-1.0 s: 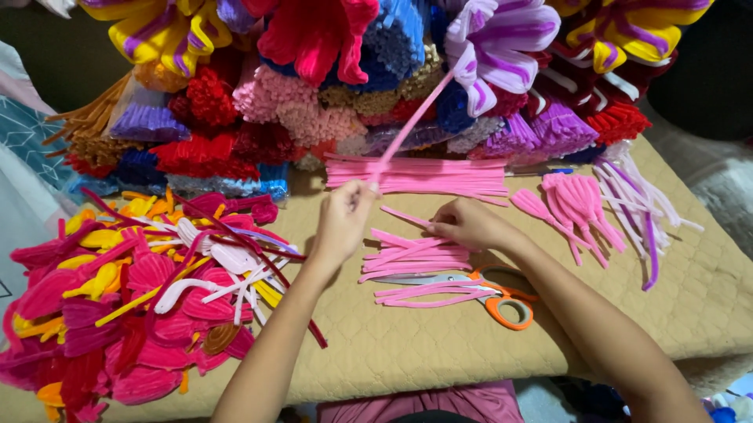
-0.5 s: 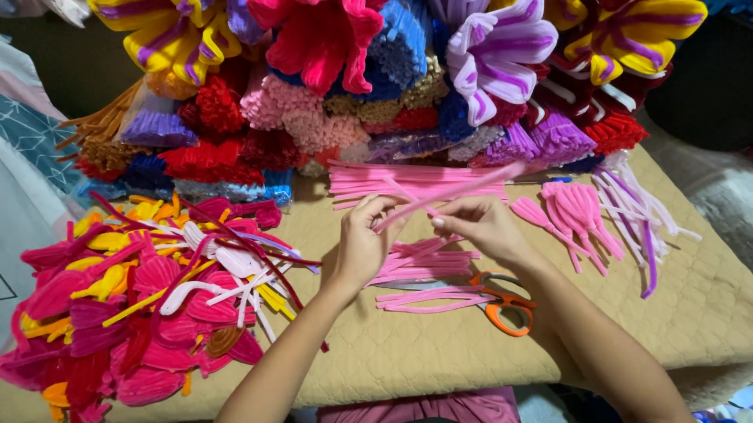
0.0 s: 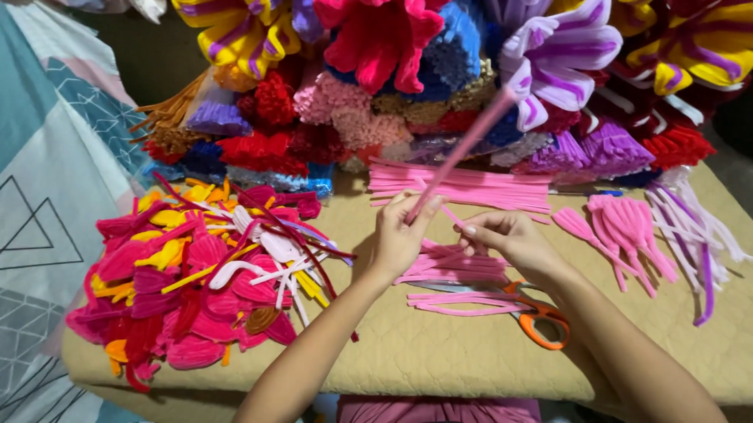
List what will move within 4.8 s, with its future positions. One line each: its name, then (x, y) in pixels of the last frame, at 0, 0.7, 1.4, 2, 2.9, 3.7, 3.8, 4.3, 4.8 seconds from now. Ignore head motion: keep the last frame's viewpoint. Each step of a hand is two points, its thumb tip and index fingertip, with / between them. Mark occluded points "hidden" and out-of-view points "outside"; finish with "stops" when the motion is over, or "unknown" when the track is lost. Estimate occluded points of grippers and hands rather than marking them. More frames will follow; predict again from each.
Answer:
long pink pipe cleaner: (453, 159) (422, 141) (470, 152) (438, 255) (454, 245) (441, 241) (444, 242) (446, 239) (449, 233)
short pink pipe cleaner: (448, 213) (448, 216) (496, 202) (469, 245) (450, 244) (442, 248) (445, 246) (450, 243) (452, 229)
left hand: (437, 202)/(443, 204) (417, 187)/(422, 191) (442, 218)/(434, 208) (430, 262)/(428, 279) (445, 257)/(444, 259) (448, 245)/(437, 246) (449, 249)/(439, 249) (448, 245)/(443, 245) (447, 240)/(445, 240)
right hand: (464, 232)/(455, 231) (466, 236)/(453, 228) (497, 211)/(491, 203) (474, 254)/(468, 243) (452, 235)/(449, 240) (453, 239)/(450, 236) (454, 241)/(453, 243) (458, 241)/(451, 238) (458, 229)/(456, 225)

